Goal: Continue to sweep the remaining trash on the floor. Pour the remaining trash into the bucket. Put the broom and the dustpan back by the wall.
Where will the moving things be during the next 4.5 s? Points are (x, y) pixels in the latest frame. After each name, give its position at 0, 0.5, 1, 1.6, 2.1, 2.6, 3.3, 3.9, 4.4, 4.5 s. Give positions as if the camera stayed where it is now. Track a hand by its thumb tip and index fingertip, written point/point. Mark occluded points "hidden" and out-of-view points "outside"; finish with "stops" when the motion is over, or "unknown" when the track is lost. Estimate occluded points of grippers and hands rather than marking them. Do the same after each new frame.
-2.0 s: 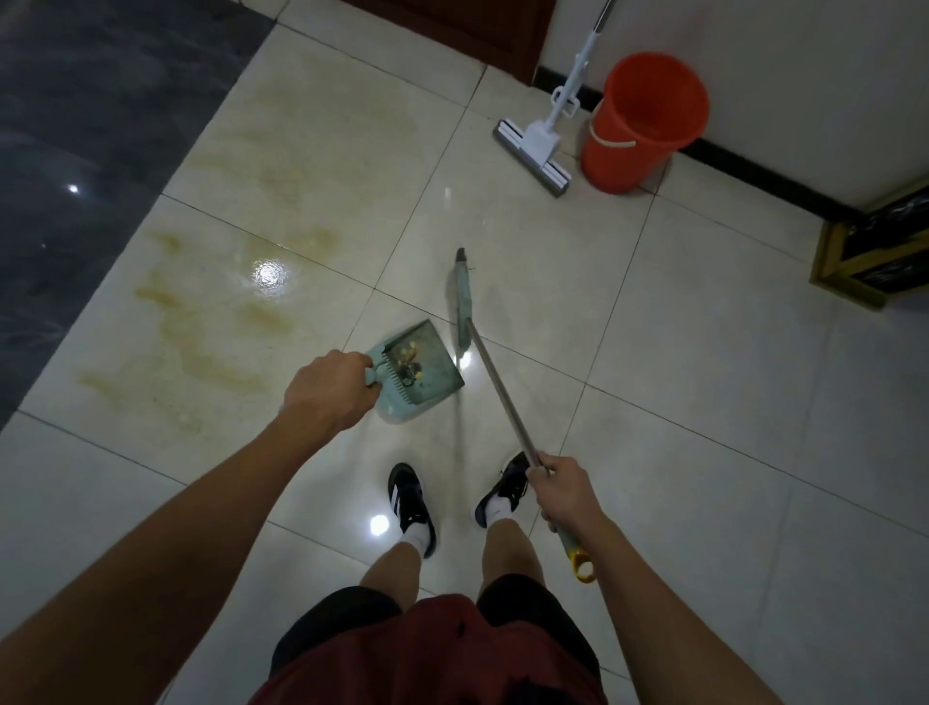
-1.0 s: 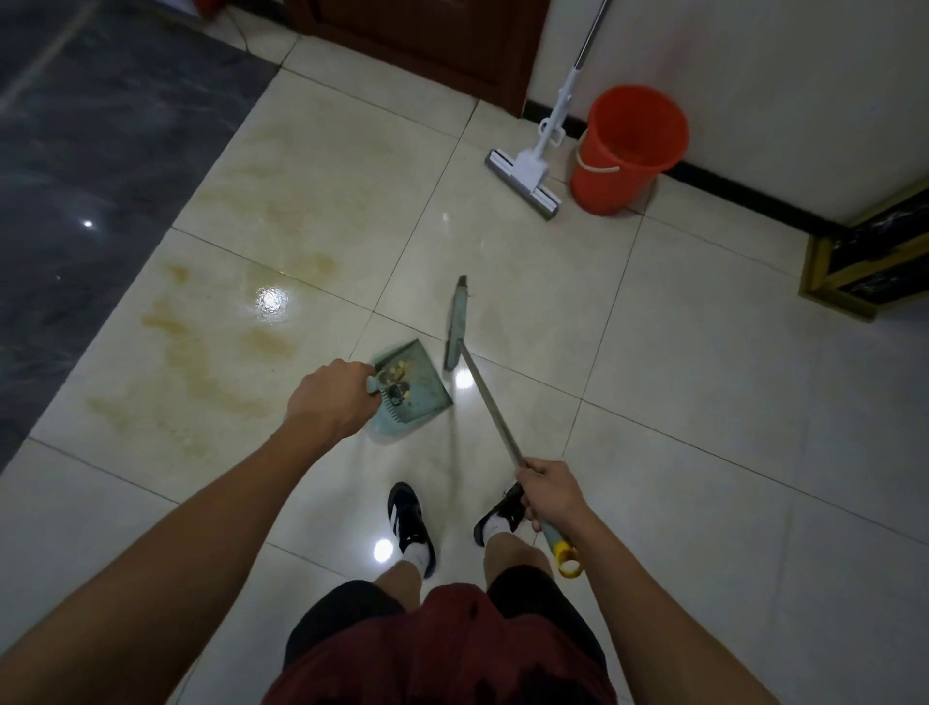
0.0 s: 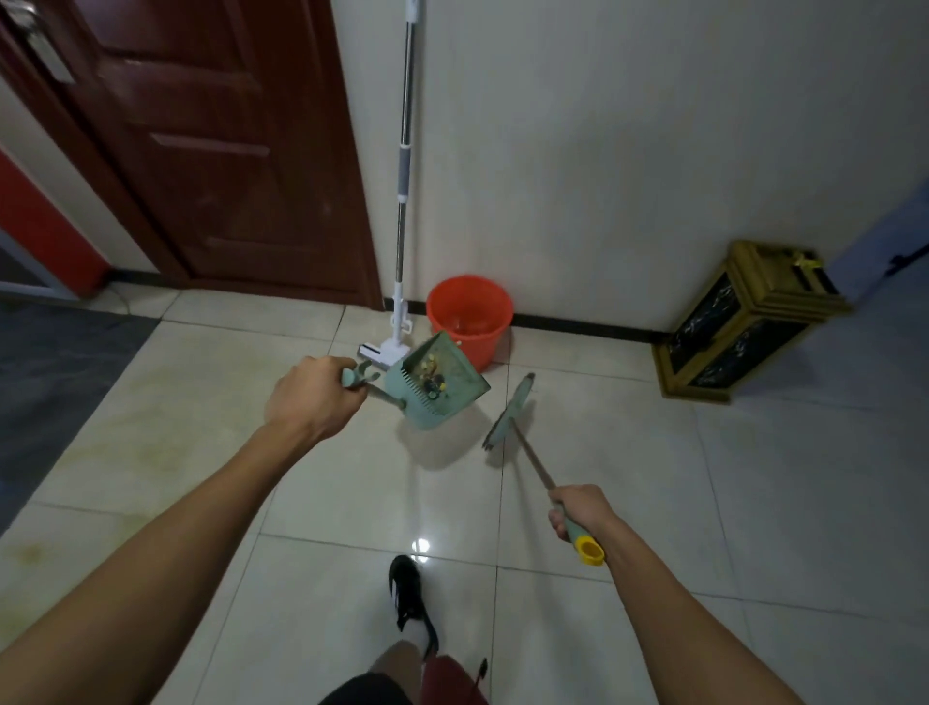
green long-handled dustpan: (434, 382) (426, 270) (460, 234) (496, 200) (507, 222) (496, 233) (490, 223) (566, 247) (620, 287) (622, 286)
green broom with yellow tip: (536, 462) (521, 373) (529, 329) (550, 312) (552, 320) (552, 325) (544, 340) (610, 351) (670, 357) (672, 352)
small pile of trash scraps: (431, 379) (423, 266) (456, 232) (494, 196) (471, 325) stops
left hand: (366, 384)/(357, 392) (378, 273)/(374, 275) (430, 239)/(431, 238) (482, 238)/(484, 241) (501, 265)/(500, 267) (498, 292)/(494, 294) (487, 263)/(482, 267) (539, 249)/(542, 240) (597, 279)/(593, 280) (599, 279)/(595, 280)
right hand: (557, 504)/(554, 512) (538, 407)/(535, 412) (542, 350)/(542, 356) (561, 329)/(560, 332) (565, 334)/(567, 340) (563, 341)/(563, 347) (554, 363)/(556, 368) (621, 375)/(616, 382) (677, 374)/(677, 384) (681, 370)/(681, 380)

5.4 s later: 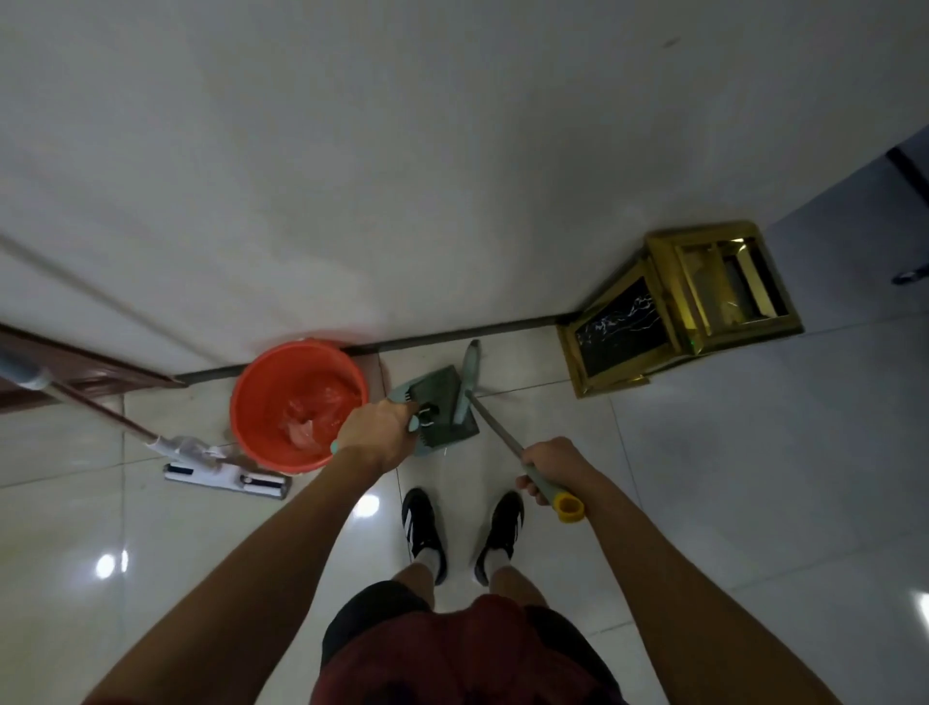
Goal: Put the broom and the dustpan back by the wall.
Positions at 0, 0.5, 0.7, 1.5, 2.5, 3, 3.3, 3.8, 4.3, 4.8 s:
green long-handled dustpan: (436, 407) (425, 408) (426, 410) (434, 416) (440, 427) (434, 391) (431, 393) (426, 395) (414, 404) (414, 404)
green broom with yellow tip: (502, 433) (483, 416) (480, 421) (482, 446) (436, 423) (417, 381) (414, 365) (416, 363) (413, 372) (413, 372)
left hand: (415, 426)/(413, 418) (432, 435)/(433, 410) (439, 442)/(445, 412) (453, 489)/(480, 454) (432, 446)/(428, 440) (417, 404)/(415, 401) (416, 383)/(414, 381) (422, 378)/(410, 365) (407, 477)/(397, 443) (241, 640)/(214, 607)
right hand: (532, 465)/(529, 473) (505, 430)/(504, 439) (492, 432)/(492, 441) (469, 471)/(475, 484) (520, 450)/(520, 432) (517, 418)/(517, 400) (516, 416)/(517, 397) (498, 401)/(493, 392) (486, 453)/(475, 439) (345, 571)/(325, 542)

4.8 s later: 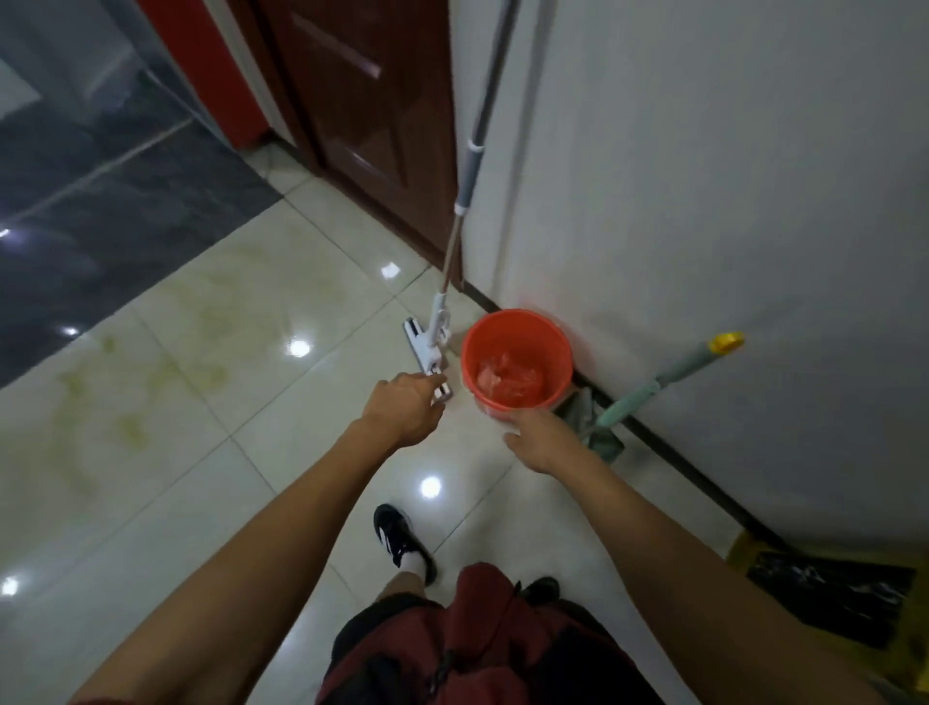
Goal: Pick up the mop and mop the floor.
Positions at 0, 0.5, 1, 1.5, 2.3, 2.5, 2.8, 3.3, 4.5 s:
white sponge mop: (469, 177) (469, 177) (469, 177) (478, 167) (369, 212) (333, 248) (294, 322) (247, 485) (275, 595)
left hand: (442, 399)/(441, 374) (323, 328)/(326, 310) (395, 216)/(400, 213) (467, 165)/(476, 155) (352, 206)/(370, 217) (318, 243)/(332, 250) (272, 326)/(282, 336) (230, 477)/(242, 489) (289, 582)/(286, 588)
right hand: (505, 438)/(503, 417) (410, 332)/(415, 327) (467, 215)/(478, 212) (490, 121)/(503, 113) (347, 180)/(355, 181) (299, 224)/(305, 220) (254, 326)/(265, 321) (202, 521)/(202, 492) (221, 670)/(229, 663)

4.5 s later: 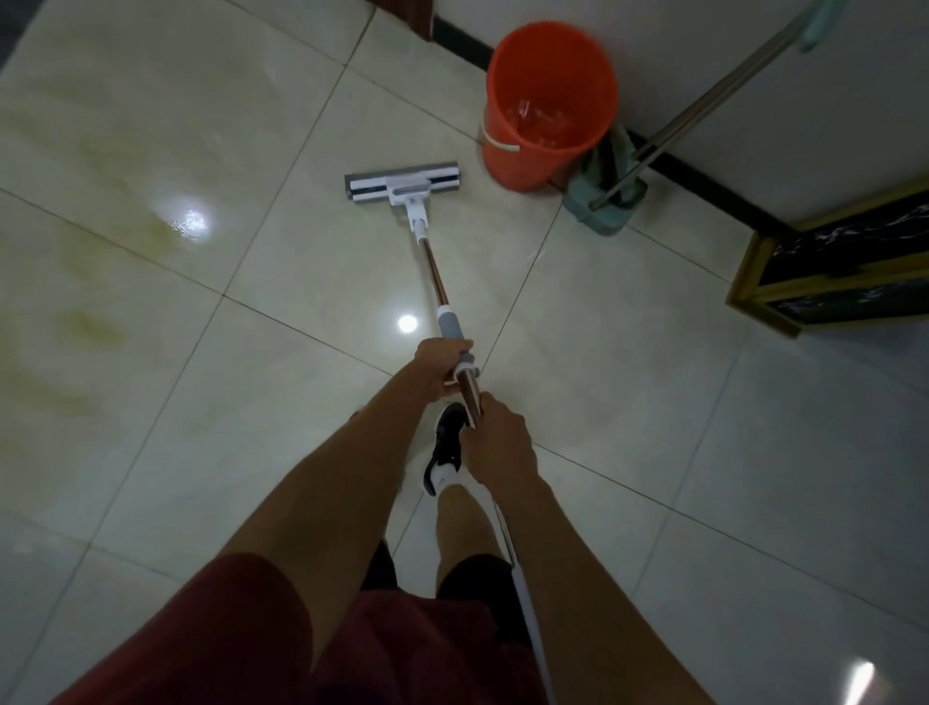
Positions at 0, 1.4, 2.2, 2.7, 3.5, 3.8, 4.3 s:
white sponge mop: (462, 363) (120, 502) outside outside outside outside outside
left hand: (475, 345)/(469, 354) (122, 483)/(135, 484) outside outside outside outside outside
right hand: (474, 423)/(473, 418) (134, 558)/(125, 541) outside outside outside outside outside

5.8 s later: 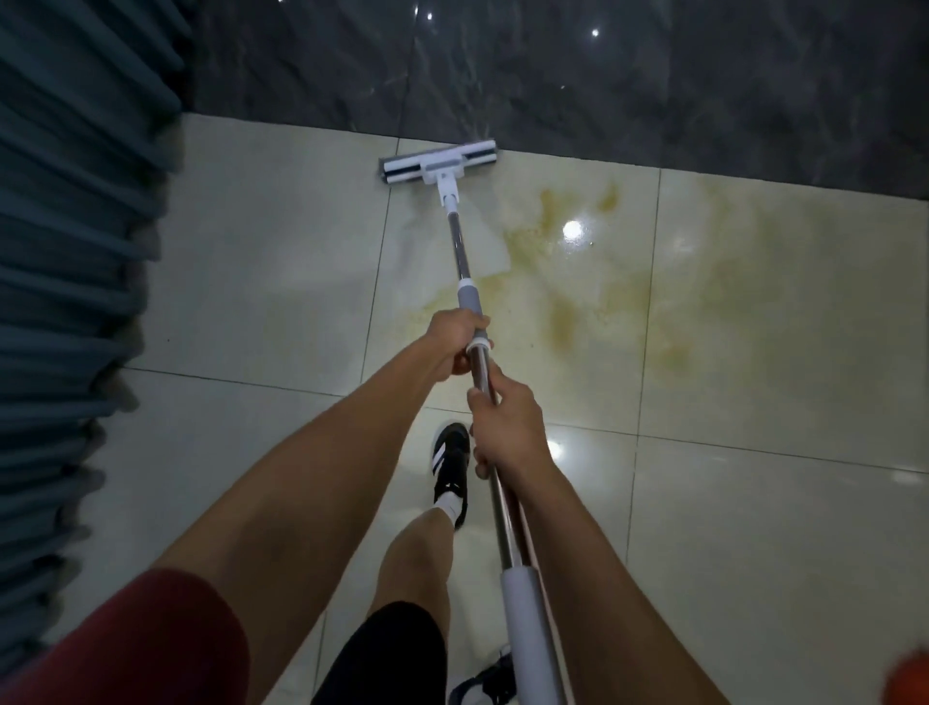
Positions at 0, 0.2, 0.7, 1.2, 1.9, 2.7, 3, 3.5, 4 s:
white sponge mop: (478, 346) (472, 263) (492, 282) (561, 512) outside (637, 310) (655, 351) (739, 580) outside
left hand: (484, 323)/(481, 334) (480, 241)/(478, 251) (497, 255)/(497, 265) (566, 466)/(559, 481) (611, 626)/(605, 628) (624, 276)/(615, 284) (643, 314)/(631, 320) (726, 520)/(702, 515) outside
right hand: (476, 388)/(474, 357) (476, 291)/(465, 274) (499, 319)/(489, 293) (578, 597)/(565, 555) outside (674, 361)/(672, 336) (703, 412)/(687, 381) (797, 704)/(771, 661) outside

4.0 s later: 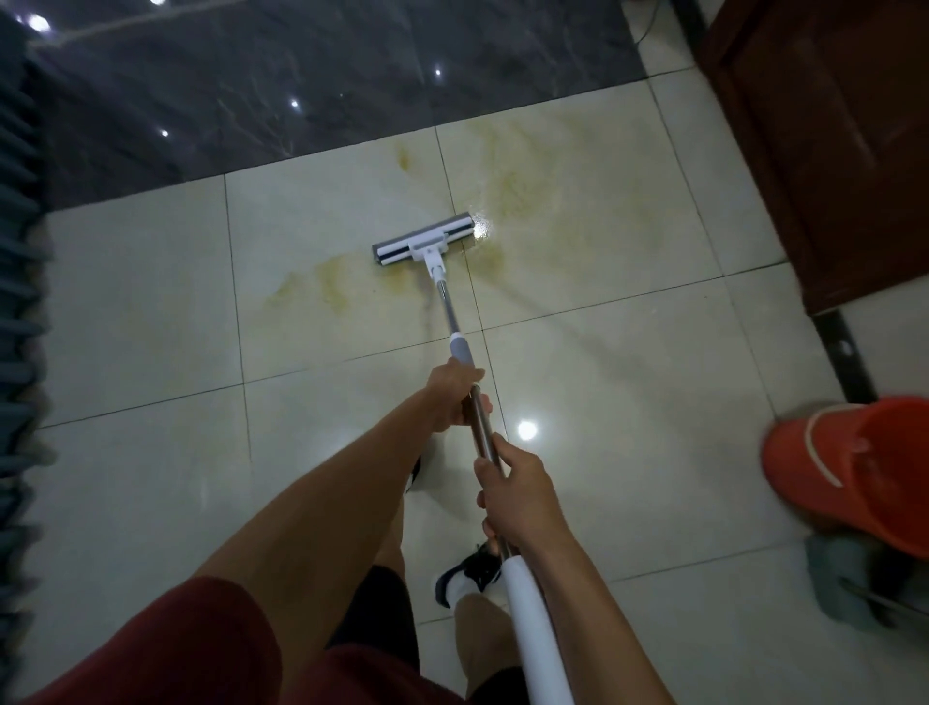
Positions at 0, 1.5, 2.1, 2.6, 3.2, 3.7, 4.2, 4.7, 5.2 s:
white sponge mop: (473, 400) (391, 123) (419, 284) (450, 434) (464, 292) (477, 137) (486, 140) (474, 310) (474, 427)
left hand: (481, 376)/(476, 382) (403, 115)/(399, 129) (437, 269)/(431, 274) (469, 409)/(465, 409) (481, 277)/(477, 277) (493, 125)/(489, 132) (499, 126)/(497, 136) (493, 288)/(492, 292) (497, 398)/(494, 401)
right hand: (487, 456)/(476, 442) (385, 119)/(382, 119) (405, 304)/(409, 294) (434, 485)/(434, 461) (455, 312)/(457, 302) (473, 134)/(471, 131) (481, 135)/(479, 131) (457, 324)/(458, 315) (457, 458)/(456, 438)

